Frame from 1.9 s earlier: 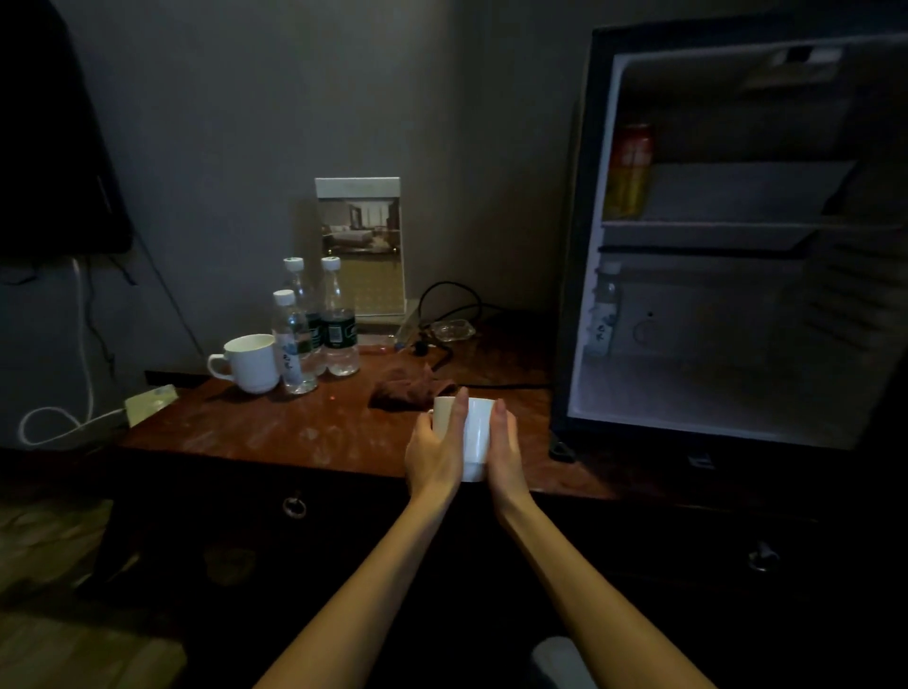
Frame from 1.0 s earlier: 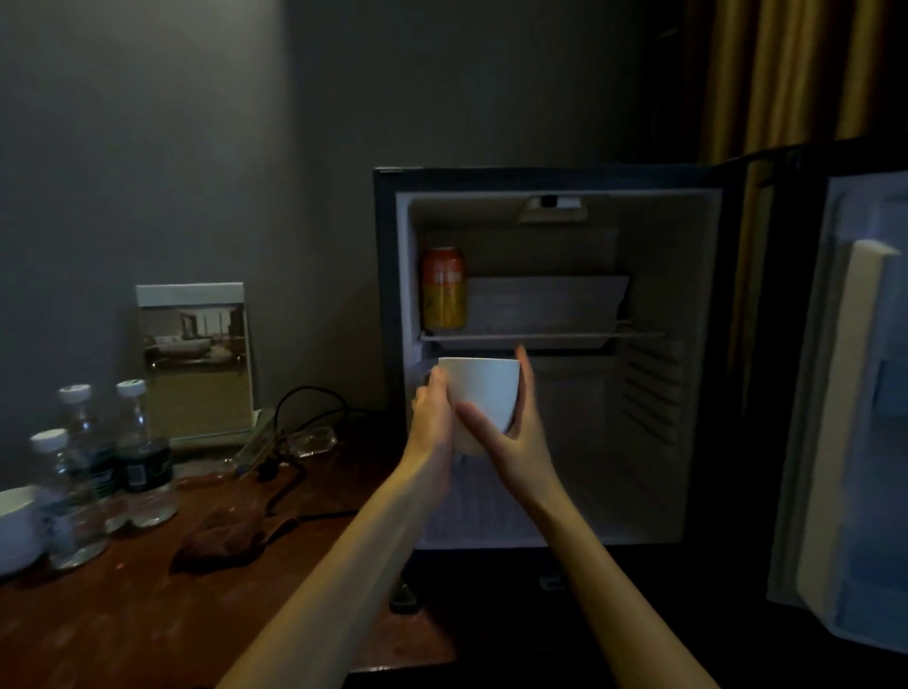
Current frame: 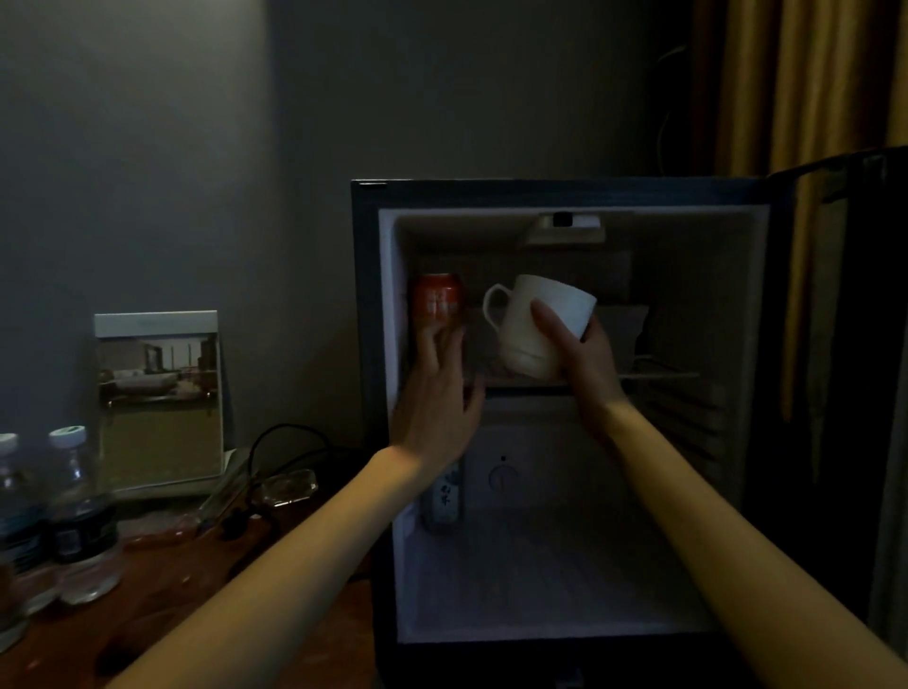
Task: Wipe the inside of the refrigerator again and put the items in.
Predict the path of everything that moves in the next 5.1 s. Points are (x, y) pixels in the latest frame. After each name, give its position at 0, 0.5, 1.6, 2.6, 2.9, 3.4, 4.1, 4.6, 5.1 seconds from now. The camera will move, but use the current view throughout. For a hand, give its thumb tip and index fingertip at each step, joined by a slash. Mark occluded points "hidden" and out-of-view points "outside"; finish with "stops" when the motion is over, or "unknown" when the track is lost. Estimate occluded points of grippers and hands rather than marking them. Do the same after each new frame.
white ceramic mug: (543, 327) (514, 326) (501, 328) stops
clear bottle with white label: (6, 597) (6, 597) (6, 597) (6, 597) (6, 597) (6, 597) (6, 597) outside outside
left hand: (485, 372)/(472, 327) (478, 404)/(471, 354) (477, 410)/(470, 352) (391, 598)/(419, 538) outside/(288, 676) outside outside (27, 607)/outside (29, 601)/outside
right hand: (532, 314)/(548, 298) (481, 314)/(536, 287) (486, 325)/(517, 298) (488, 426)/(502, 388) (351, 616)/(336, 588) outside (26, 653)/(35, 631) (6, 655)/(30, 627) (37, 627)/(80, 585)

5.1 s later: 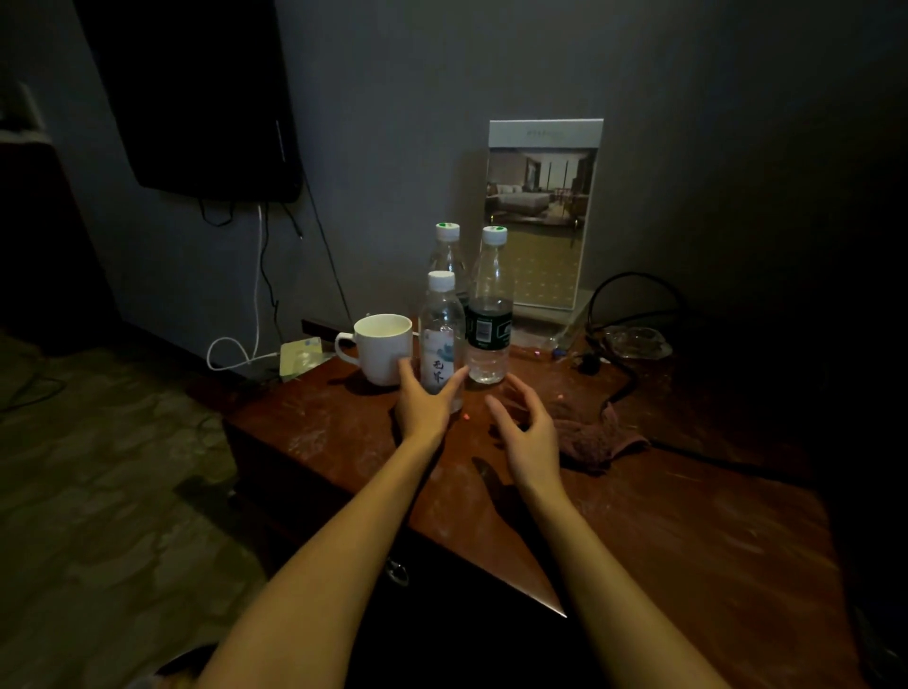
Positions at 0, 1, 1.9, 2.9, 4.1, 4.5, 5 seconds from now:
clear bottle with white label: (441, 342) (530, 402) (692, 527) outside outside outside outside
left hand: (468, 370)/(426, 358) (530, 417)/(517, 417) (725, 578)/(672, 537) outside outside outside outside
right hand: (486, 394)/(505, 372) (528, 409)/(541, 388) (690, 534)/(696, 477) outside outside outside outside

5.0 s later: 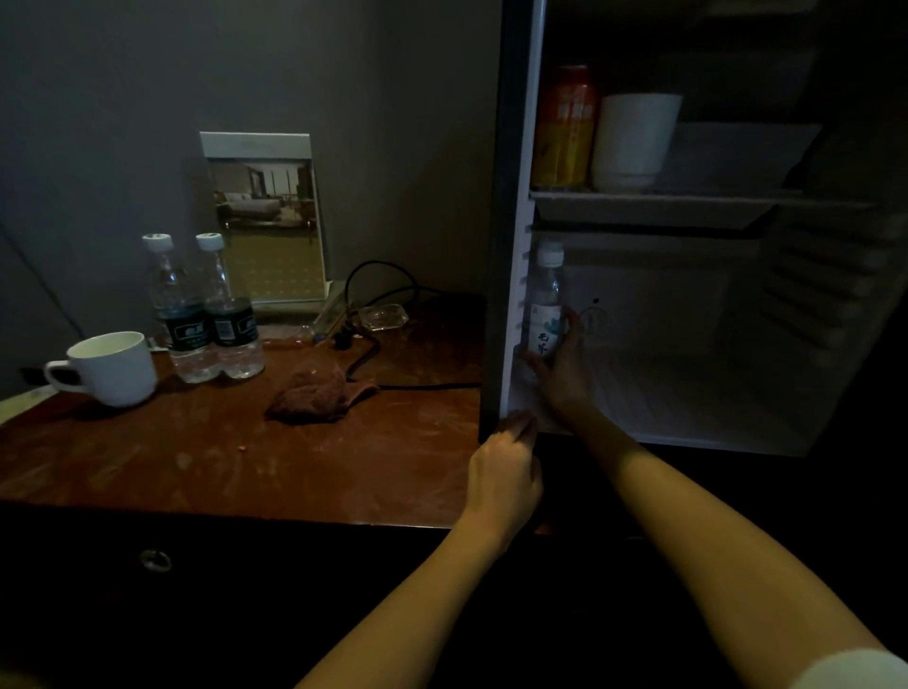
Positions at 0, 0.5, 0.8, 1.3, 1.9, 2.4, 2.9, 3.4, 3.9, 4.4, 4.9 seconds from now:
white ceramic mug: (113, 368) (113, 368) (113, 368) (113, 368) (113, 368) (113, 368) (113, 368) (113, 368) (113, 368) (115, 360) (151, 369)
left hand: (526, 467)/(533, 427) (528, 473)/(535, 430) (529, 472)/(536, 429) (528, 466)/(533, 425) (398, 454)/(406, 425) (252, 506)/(266, 479) (175, 468)/(153, 444) (170, 439)/(90, 403) (150, 371)/(39, 365) (158, 364)/(66, 349) (158, 347)/(117, 351)
right hand: (520, 351)/(562, 304) (516, 358)/(557, 318) (520, 354)/(566, 306) (518, 356)/(564, 304) (467, 377)/(471, 353) (268, 458)/(268, 441) (177, 443)/(178, 419) (162, 404)/(167, 384) (162, 391)/(172, 371) (158, 388)/(165, 371) (159, 384)/(184, 358)

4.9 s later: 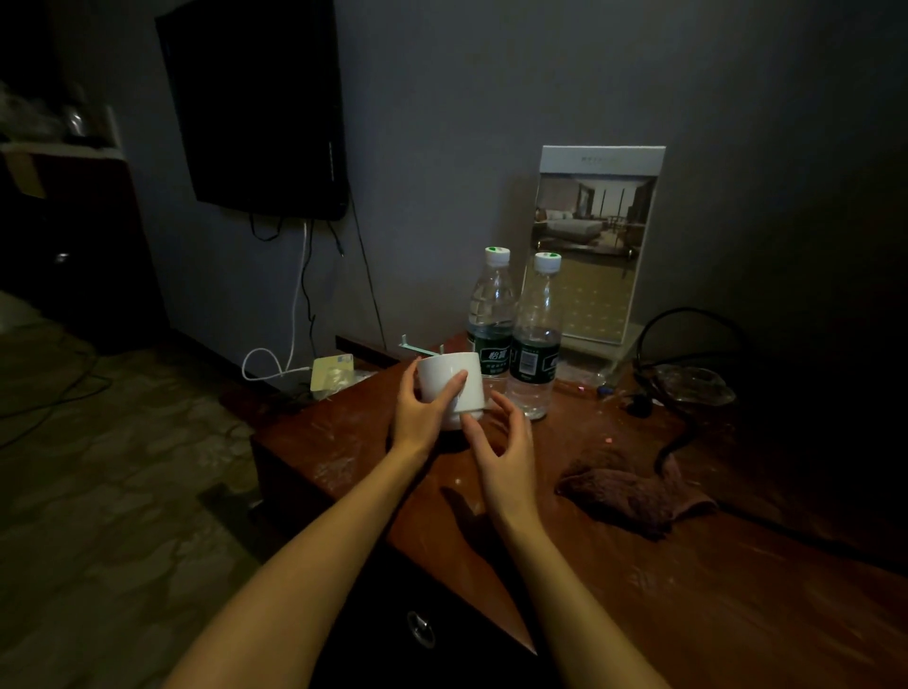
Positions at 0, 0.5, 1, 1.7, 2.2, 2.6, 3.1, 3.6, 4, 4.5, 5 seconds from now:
white ceramic mug: (451, 388) (457, 409) (488, 434) (502, 445) (490, 469) (512, 549) outside hidden hidden hidden hidden
left hand: (470, 371)/(426, 359) (431, 391)/(477, 405) (475, 402)/(488, 411) (538, 447)/(470, 387) (455, 422)/(468, 433) (503, 488)/(500, 500) (571, 634)/(592, 616) outside unknown
right hand: (465, 414)/(490, 389) (431, 429)/(502, 374) (509, 387)/(490, 399) (523, 392)/(504, 403) (539, 432)/(526, 410) (551, 529)/(538, 501) outside/(705, 682) unknown

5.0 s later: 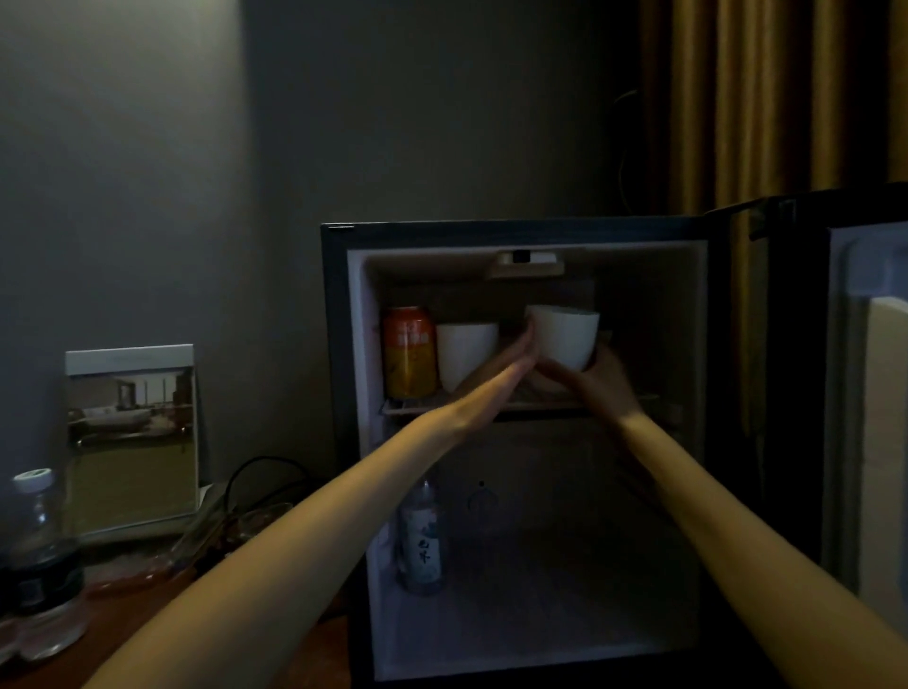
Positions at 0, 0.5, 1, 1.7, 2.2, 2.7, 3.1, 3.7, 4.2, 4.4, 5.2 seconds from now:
white ceramic mug: (560, 345) (555, 358) (539, 359) stops
water bottle with dark green label: (44, 568) (44, 568) (44, 568) (44, 568) (44, 568) (44, 568) (44, 568) (44, 568) (44, 568) (42, 559) (8, 596)
left hand: (546, 349)/(523, 332) (488, 429)/(512, 384) (483, 435)/(493, 377) (486, 444)/(489, 380) (469, 465)/(478, 391) (357, 678)/(384, 618) outside outside outside outside outside
right hand: (529, 363)/(568, 336) (535, 369)/(575, 338) (535, 371)/(551, 342) (533, 371)/(544, 347) (540, 390)/(558, 370) (434, 579)/(428, 559) outside outside (5, 650)/(81, 582) (20, 620)/(99, 563) outside/(19, 609)

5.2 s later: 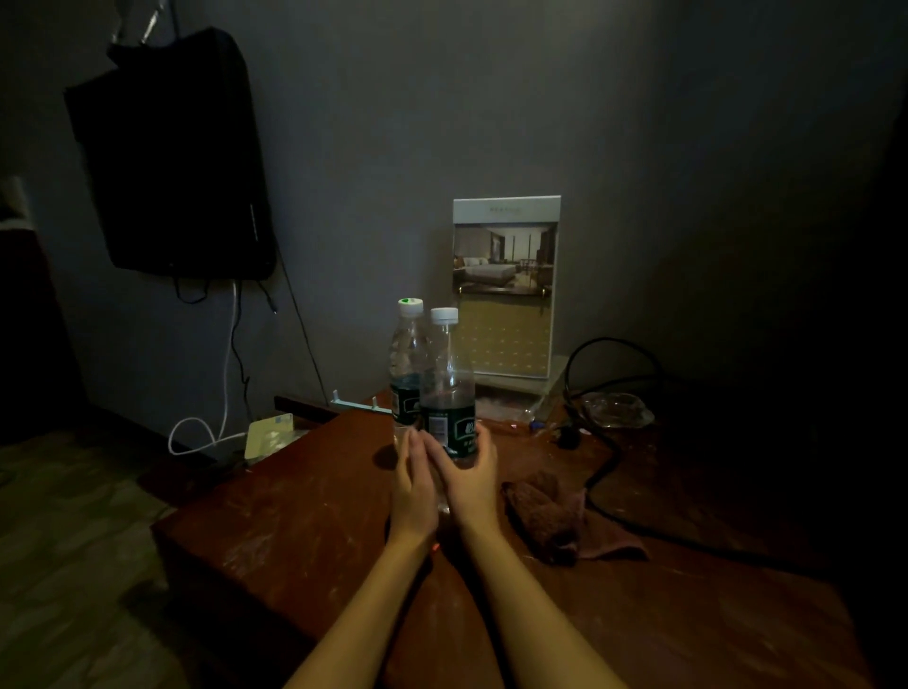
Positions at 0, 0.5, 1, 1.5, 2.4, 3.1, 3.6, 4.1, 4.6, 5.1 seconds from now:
water bottle with dark green label: (448, 408) (477, 470) (527, 583) outside hidden outside outside outside outside outside
left hand: (415, 431)/(418, 419) (447, 491)/(437, 467) (523, 623)/(534, 601) outside outside outside outside outside outside outside
right hand: (416, 437)/(451, 422) (451, 491)/(493, 476) (509, 598)/(507, 568) outside outside outside outside outside outside outside

